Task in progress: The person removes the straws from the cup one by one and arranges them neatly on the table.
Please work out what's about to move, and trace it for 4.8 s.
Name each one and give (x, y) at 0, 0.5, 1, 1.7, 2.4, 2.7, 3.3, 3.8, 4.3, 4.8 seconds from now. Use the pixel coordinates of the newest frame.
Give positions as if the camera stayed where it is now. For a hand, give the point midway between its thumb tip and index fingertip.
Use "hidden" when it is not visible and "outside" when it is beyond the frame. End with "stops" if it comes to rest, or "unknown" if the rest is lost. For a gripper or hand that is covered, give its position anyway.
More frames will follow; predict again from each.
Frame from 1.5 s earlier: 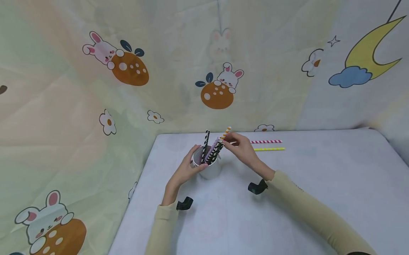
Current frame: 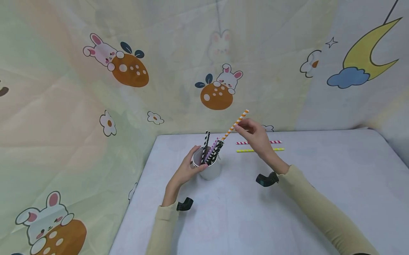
orange and white striped straw: (233, 127) (240, 125) (243, 131) (250, 145) (259, 149) (261, 152) (260, 156) stops
right hand: (237, 127) (244, 124) (247, 128) (250, 145) (259, 152) (258, 153) (253, 157) stops

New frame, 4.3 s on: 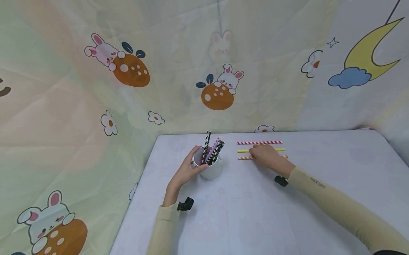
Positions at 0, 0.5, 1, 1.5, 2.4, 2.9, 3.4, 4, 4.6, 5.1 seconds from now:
right hand: (256, 158) (256, 158) (256, 158) (252, 157) (243, 147) (233, 141) (223, 143) (220, 148) stops

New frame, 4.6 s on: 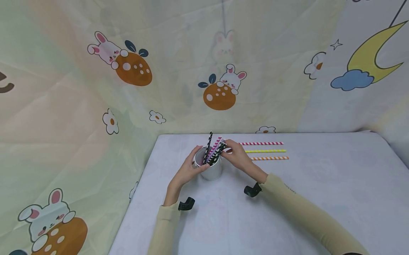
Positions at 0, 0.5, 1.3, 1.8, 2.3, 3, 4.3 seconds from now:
lavender straw: (213, 152) (216, 149) (221, 141) (226, 136) (233, 130) (242, 129) (252, 157)
right hand: (220, 148) (222, 147) (226, 139) (231, 133) (238, 128) (250, 125) (250, 156)

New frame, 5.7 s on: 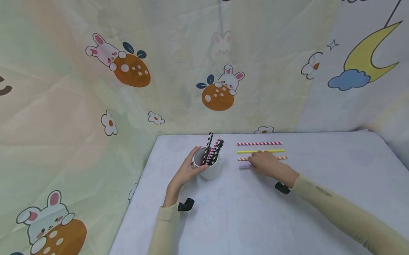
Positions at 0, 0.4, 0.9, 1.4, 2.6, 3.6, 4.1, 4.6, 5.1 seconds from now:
black and white striped straw: (215, 153) (215, 153) (215, 153) (215, 153) (215, 153) (215, 152) (216, 151) (217, 146) (223, 138)
right hand: (255, 166) (256, 167) (255, 167) (255, 165) (229, 145) (219, 148) (219, 147) (222, 142) (227, 132)

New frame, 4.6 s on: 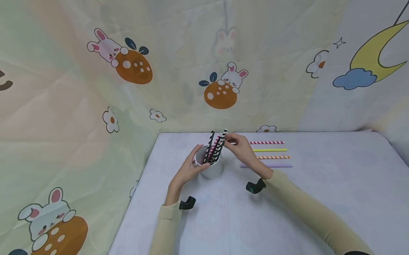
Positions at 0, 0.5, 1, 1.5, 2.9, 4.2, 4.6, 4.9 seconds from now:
black and white striped straw: (219, 145) (226, 137) (233, 130) (244, 128) (261, 168) (268, 174) stops
right hand: (224, 141) (230, 131) (239, 125) (249, 119) (251, 171) (255, 176) stops

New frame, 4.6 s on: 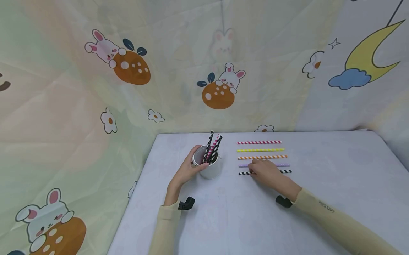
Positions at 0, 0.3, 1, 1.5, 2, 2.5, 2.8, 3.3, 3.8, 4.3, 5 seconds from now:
pink and white striped straw: (213, 148) (213, 148) (213, 148) (213, 148) (213, 148) (213, 148) (213, 148) (213, 148) (212, 148) (212, 147) (218, 137)
right hand: (253, 175) (253, 175) (248, 171) (238, 156) (230, 150) (219, 147) (215, 148) (214, 147) (214, 146) (215, 145) (221, 133)

